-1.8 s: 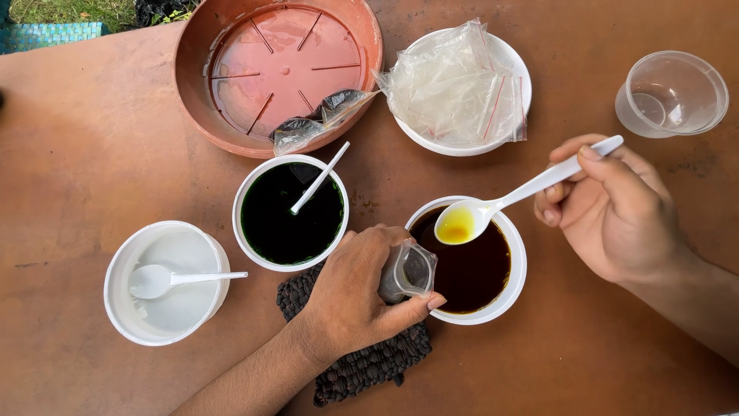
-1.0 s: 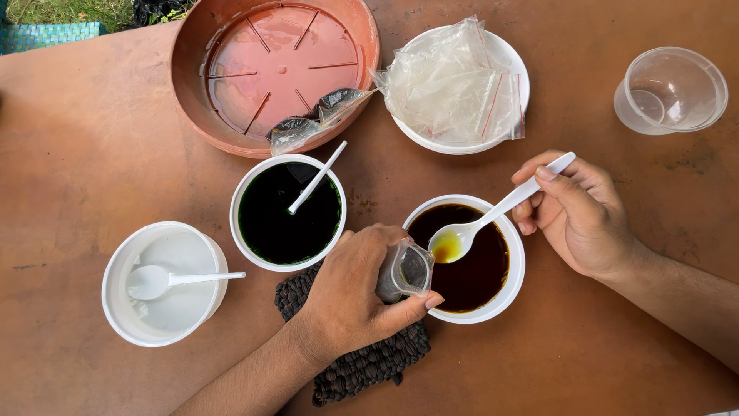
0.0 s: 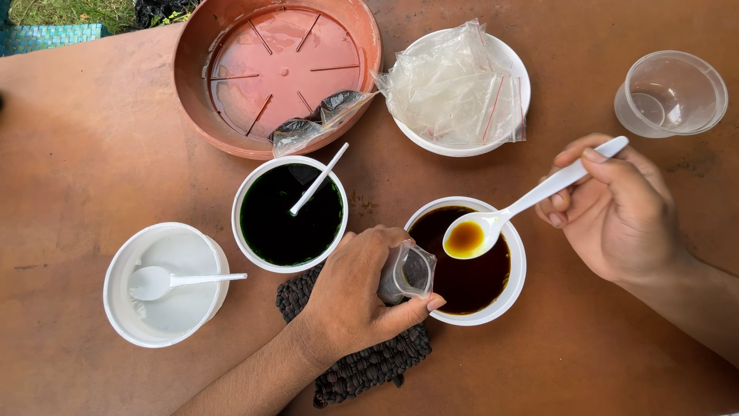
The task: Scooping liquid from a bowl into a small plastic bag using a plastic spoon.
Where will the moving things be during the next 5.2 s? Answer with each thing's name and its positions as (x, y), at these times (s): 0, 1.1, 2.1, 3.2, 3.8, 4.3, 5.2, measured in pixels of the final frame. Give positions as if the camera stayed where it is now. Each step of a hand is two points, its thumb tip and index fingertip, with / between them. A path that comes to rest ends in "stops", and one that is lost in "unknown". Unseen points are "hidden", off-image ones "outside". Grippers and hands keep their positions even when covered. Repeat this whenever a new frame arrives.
white plastic spoon with yellow stain: (531, 198) (493, 282) (504, 209) (525, 219) (504, 267) (508, 255) (504, 210)
right hand: (586, 157)/(566, 165) (545, 300)/(510, 299) (540, 172)/(523, 182) (585, 181)/(558, 186) (558, 276)/(517, 255) (570, 253)/(532, 245) (543, 175)/(520, 186)

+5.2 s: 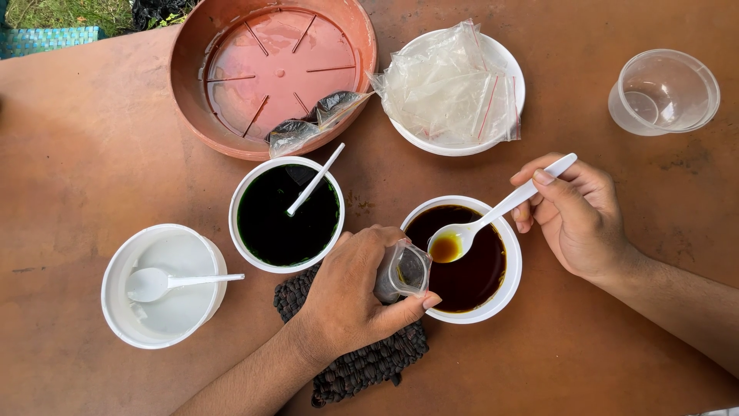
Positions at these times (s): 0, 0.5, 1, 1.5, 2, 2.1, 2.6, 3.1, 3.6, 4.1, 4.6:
small clear zip bag with dark liquid: (402, 273) (403, 273) (401, 273) (399, 276) (401, 275) (397, 273) (347, 288) (356, 280) (392, 273) (397, 272) (399, 270)
white plastic spoon with yellow stain: (500, 209) (506, 205) (526, 216) (507, 241) (502, 258) (515, 240) (509, 206) (502, 209) (499, 210) (504, 204) (536, 206)
left hand: (435, 300)/(407, 248) (434, 301)/(406, 249) (435, 301)/(408, 251) (437, 299)/(410, 248) (436, 300)/(409, 245) (432, 296)/(405, 257) (359, 315)/(363, 263) (372, 305)/(373, 265) (420, 295)/(391, 256) (430, 300)/(398, 251) (432, 298)/(399, 246)
right hand: (538, 174)/(516, 185) (549, 168)/(528, 176) (583, 179)/(563, 180) (565, 234)/(534, 222) (564, 264)/(526, 253) (591, 225)/(551, 220) (547, 165)/(529, 175) (539, 171)/(521, 179) (533, 173)/(514, 183) (542, 166)/(522, 175) (587, 164)/(573, 167)

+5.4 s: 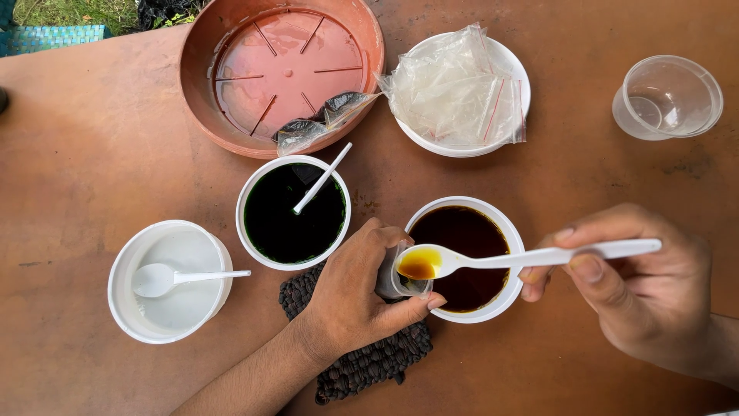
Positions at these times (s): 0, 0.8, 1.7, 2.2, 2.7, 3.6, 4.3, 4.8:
small clear zip bag with dark liquid: (403, 275) (403, 271) (404, 271) (404, 270) (404, 270) (405, 273) (349, 289) (189, 365)
white plastic spoon with yellow stain: (525, 259) (516, 200) (501, 212) (516, 199) (537, 201) (520, 295) (530, 186) (478, 242)
left hand: (438, 298)/(408, 248) (437, 297)/(406, 245) (436, 297)/(405, 245) (436, 298)/(404, 246) (437, 297)/(406, 248) (438, 296)/(409, 245) (366, 314)/(369, 264) (167, 404)/(209, 314)
right hand: (579, 265)/(563, 243) (561, 166)/(546, 171) (535, 182)/(518, 190) (562, 169)/(545, 177) (597, 169)/(586, 168) (566, 322)/(569, 302) (578, 159)/(569, 167) (514, 184)/(527, 200)

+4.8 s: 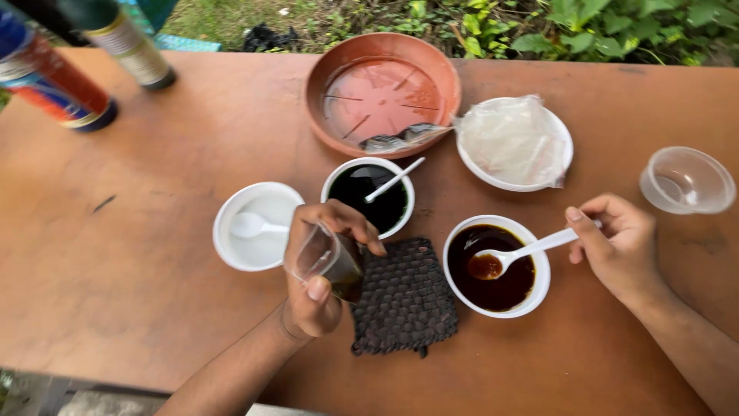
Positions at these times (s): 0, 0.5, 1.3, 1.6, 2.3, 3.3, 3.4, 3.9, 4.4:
small clear zip bag with dark liquid: (330, 261) (163, 279) (188, 263) stops
white plastic spoon with yellow stain: (535, 247) (500, 257) stops
white plastic spoon: (271, 228) (271, 228) (279, 223) (285, 234) (299, 220) (304, 225) (306, 235) (287, 219) (295, 240)
left hand: (323, 276)/(340, 234) (168, 276)/(166, 263) (209, 260)/(198, 245) stops
right hand: (571, 209)/(579, 226) (427, 250)/(431, 223) (322, 229)/(315, 226) (328, 232)/(322, 233) (339, 221)/(343, 222) (348, 226)/(346, 232) (349, 232)/(345, 242) (331, 213)/(327, 219) (343, 239)/(335, 244)

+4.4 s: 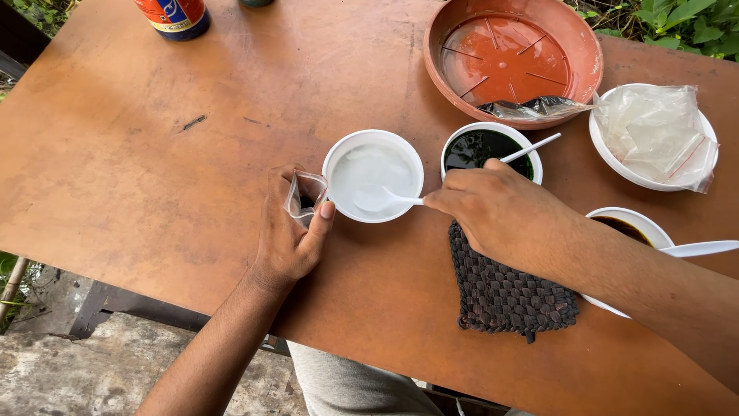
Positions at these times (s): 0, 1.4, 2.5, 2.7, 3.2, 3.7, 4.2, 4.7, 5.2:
white plastic spoon: (403, 200) (413, 188) (391, 177) (411, 177) (392, 180) (398, 190) (396, 196) (407, 190) (402, 194)
right hand: (454, 209)/(441, 212) (459, 195)/(456, 204) (440, 178)/(425, 184) (457, 185)/(446, 185) (437, 184)/(429, 187) (445, 197)/(435, 199) (439, 201)/(436, 207) (451, 193)/(443, 200) (444, 204)/(434, 208)

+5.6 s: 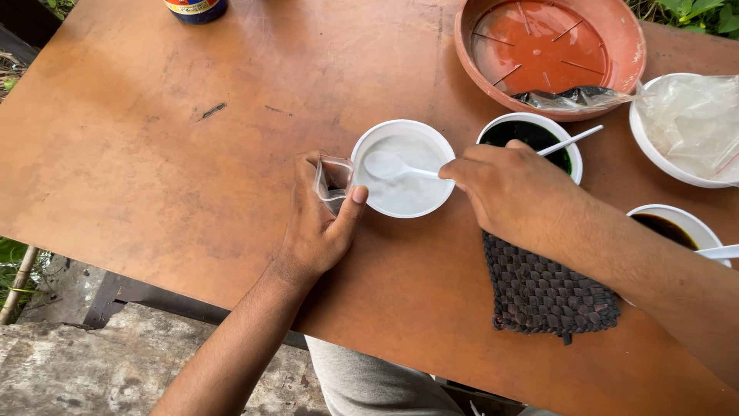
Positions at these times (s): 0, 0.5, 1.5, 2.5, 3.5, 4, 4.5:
white plastic spoon: (417, 172) (411, 180) (439, 182) (419, 180) (435, 187) (438, 191) (432, 167)
left hand: (360, 187)/(337, 168) (367, 190)/(340, 173) (373, 193)/(344, 173) stops
right hand: (460, 179)/(454, 182) (472, 193)/(439, 186) (504, 187)/(480, 193) (476, 189)/(448, 186) (495, 200)/(467, 198) (493, 201)/(466, 196) (479, 175)/(460, 166)

